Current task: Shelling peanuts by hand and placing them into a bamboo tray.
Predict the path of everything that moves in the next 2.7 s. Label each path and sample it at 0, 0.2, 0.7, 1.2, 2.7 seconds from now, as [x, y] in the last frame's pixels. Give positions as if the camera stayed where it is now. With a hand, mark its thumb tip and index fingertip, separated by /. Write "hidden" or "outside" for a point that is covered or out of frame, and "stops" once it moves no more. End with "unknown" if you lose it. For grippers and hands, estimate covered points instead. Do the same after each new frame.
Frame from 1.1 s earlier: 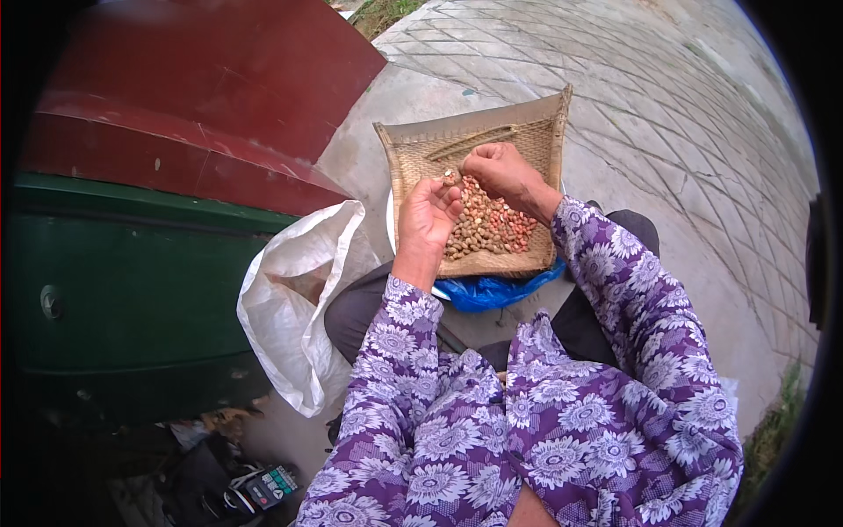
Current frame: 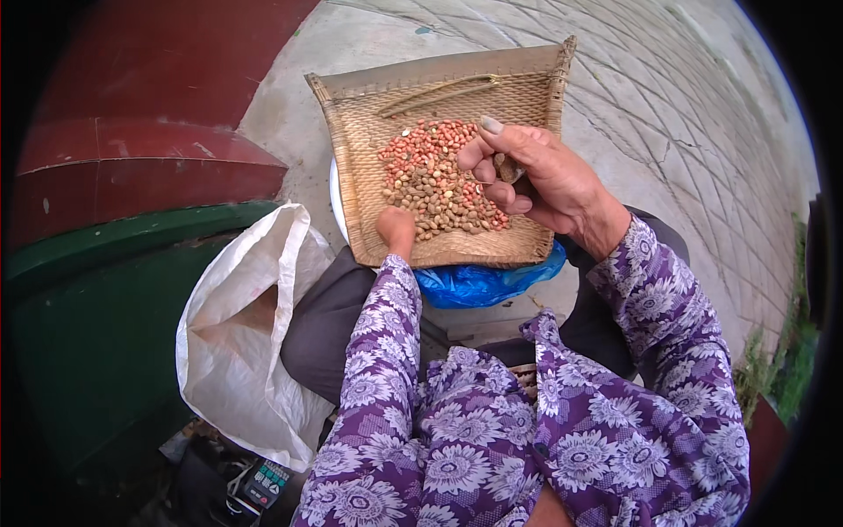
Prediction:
peanut pod: hidden hidden [423, 167] [426, 155] [443, 176]
left hand: [407, 212]/[405, 215] [410, 202]/[410, 202] [409, 165]/[406, 159] [416, 166]/[412, 161] [442, 178]/[438, 173]
right hand: [487, 122]/[473, 163] [478, 137]/[471, 165] [444, 172]/[439, 167] [440, 166]/[430, 162] [461, 189]/[462, 179]

